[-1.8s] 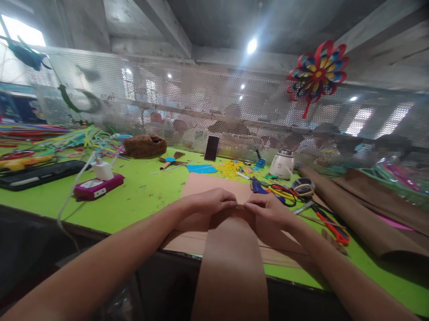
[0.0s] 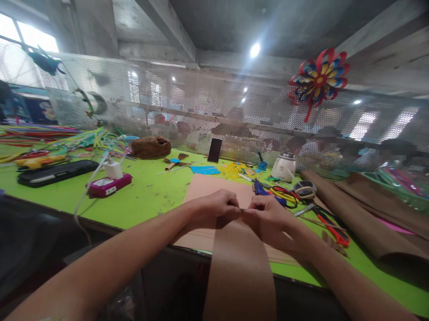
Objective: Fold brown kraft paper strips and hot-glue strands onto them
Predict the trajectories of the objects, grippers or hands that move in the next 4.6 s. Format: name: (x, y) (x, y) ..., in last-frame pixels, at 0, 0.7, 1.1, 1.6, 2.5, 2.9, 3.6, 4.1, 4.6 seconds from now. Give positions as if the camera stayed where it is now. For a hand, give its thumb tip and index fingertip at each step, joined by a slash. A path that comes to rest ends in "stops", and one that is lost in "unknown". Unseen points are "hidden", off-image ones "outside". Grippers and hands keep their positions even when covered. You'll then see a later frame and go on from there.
brown kraft paper strip: (239, 266) (241, 265) (237, 264) (259, 260) (241, 266) (245, 271) (239, 271) (244, 273) (245, 275)
left hand: (241, 213)/(236, 216) (231, 212)/(229, 214) (231, 209)/(229, 213) (241, 215)/(239, 220) (241, 202)/(240, 207) (238, 212)/(238, 214) (233, 212)/(234, 214) (221, 212)/(225, 211) (219, 215)/(225, 214)
right hand: (245, 213)/(250, 217) (251, 211)/(260, 219) (253, 210)/(260, 218) (265, 219)/(245, 203) (243, 211)/(245, 218) (240, 212)/(243, 220) (248, 216)/(247, 220) (254, 218)/(254, 220) (254, 219)/(254, 221)

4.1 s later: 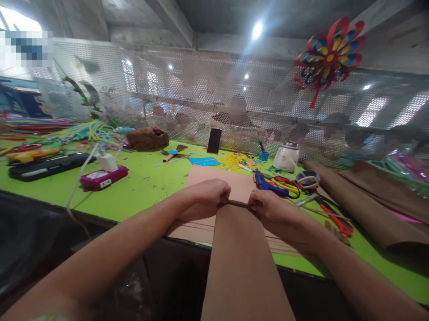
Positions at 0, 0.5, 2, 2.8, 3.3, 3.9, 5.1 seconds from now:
brown kraft paper strip: (243, 263) (243, 265) (240, 255) (236, 253) (240, 252) (228, 252) (227, 243)
left hand: (219, 203)/(224, 202) (218, 207)/(223, 205) (234, 199)/(235, 202) (239, 197)/(237, 199) (230, 197)/(233, 202) (236, 191)/(227, 196) (236, 198)/(229, 202)
right hand: (254, 209)/(254, 211) (254, 210)/(254, 212) (244, 198)/(241, 200) (245, 201)/(245, 208) (249, 201)/(248, 206) (248, 200)/(253, 207) (241, 203)/(248, 212)

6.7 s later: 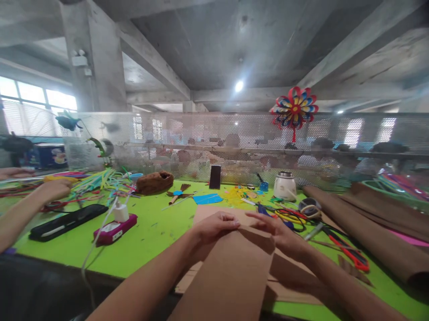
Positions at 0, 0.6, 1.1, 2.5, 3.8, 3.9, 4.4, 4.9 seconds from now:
brown kraft paper strip: (232, 275) (264, 276) (257, 286) outside outside outside (257, 317) (254, 306)
left hand: (239, 226)/(236, 231) (245, 234)/(246, 237) (243, 249)/(244, 251) (240, 248)/(238, 248) (238, 250)/(237, 250) (237, 251)/(236, 251) (247, 233)/(236, 243) (248, 240)/(240, 247)
right hand: (258, 238)/(245, 217) (253, 236)/(252, 249) unknown

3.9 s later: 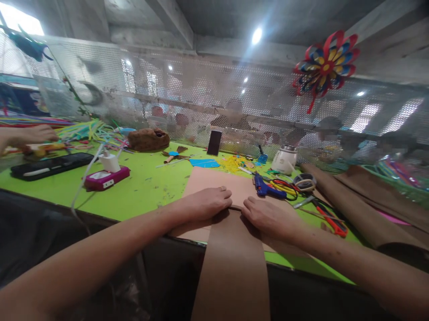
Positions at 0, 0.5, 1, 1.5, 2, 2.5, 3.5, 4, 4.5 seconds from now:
brown kraft paper strip: (235, 264) (237, 259) (235, 252) (246, 244) (253, 249) (254, 254) (259, 256) (250, 255) (245, 254)
left hand: (226, 209)/(226, 210) (239, 195)/(227, 203) (239, 202)/(230, 206) (241, 196)/(235, 202) (243, 202)/(239, 204) (244, 204)/(239, 207) (246, 204)/(233, 210) (247, 205)/(237, 210) (239, 200)/(233, 203)
right hand: (249, 216)/(249, 217) (252, 219)/(249, 218) (256, 209)/(251, 210) (248, 192)/(257, 203) (250, 196)/(258, 205) (253, 196)/(257, 206) (251, 202)/(255, 211) (244, 204)/(250, 212) (253, 199)/(261, 210)

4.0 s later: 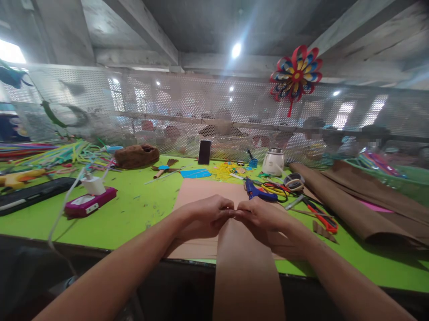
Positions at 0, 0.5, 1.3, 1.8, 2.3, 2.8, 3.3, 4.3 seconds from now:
brown kraft paper strip: (246, 267) (241, 268) (234, 251) (239, 254) (236, 272) (234, 275) (235, 276) (235, 280)
left hand: (238, 215)/(229, 221) (231, 210)/(226, 214) (233, 223)/(231, 230) (234, 211)/(234, 214) (227, 216)/(226, 218) (225, 215)/(229, 215) (219, 216)/(224, 215) (226, 219)/(224, 219)
right hand: (236, 214)/(244, 221) (243, 207)/(253, 218) (245, 220)/(238, 220) (237, 216)/(245, 225) (235, 217)/(234, 219) (236, 216)/(235, 219) (244, 218)/(245, 222) (248, 227)/(245, 228)

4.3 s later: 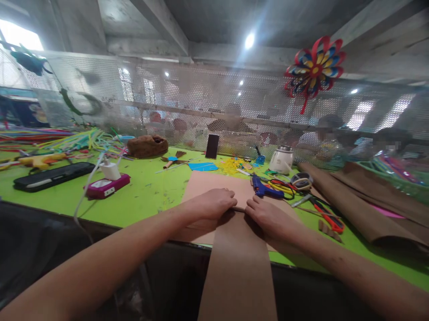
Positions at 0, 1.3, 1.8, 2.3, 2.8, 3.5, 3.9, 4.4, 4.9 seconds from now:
brown kraft paper strip: (239, 266) (238, 252) (239, 242) (246, 245) (252, 244) (260, 246) (266, 246) (264, 246) (256, 245)
left hand: (232, 210)/(230, 210) (242, 205)/(234, 209) (241, 198)/(238, 203) (243, 200)/(239, 204) (239, 201)/(234, 205) (243, 200)/(236, 205) (243, 199)/(231, 206) (246, 199)/(239, 204) (244, 198)/(237, 203)
right hand: (253, 220)/(250, 220) (253, 211)/(248, 210) (243, 196)/(250, 207) (246, 197)/(249, 206) (249, 197)/(251, 203) (252, 194)/(252, 199) (255, 191)/(256, 196) (255, 190)/(255, 194) (253, 192)/(253, 197)

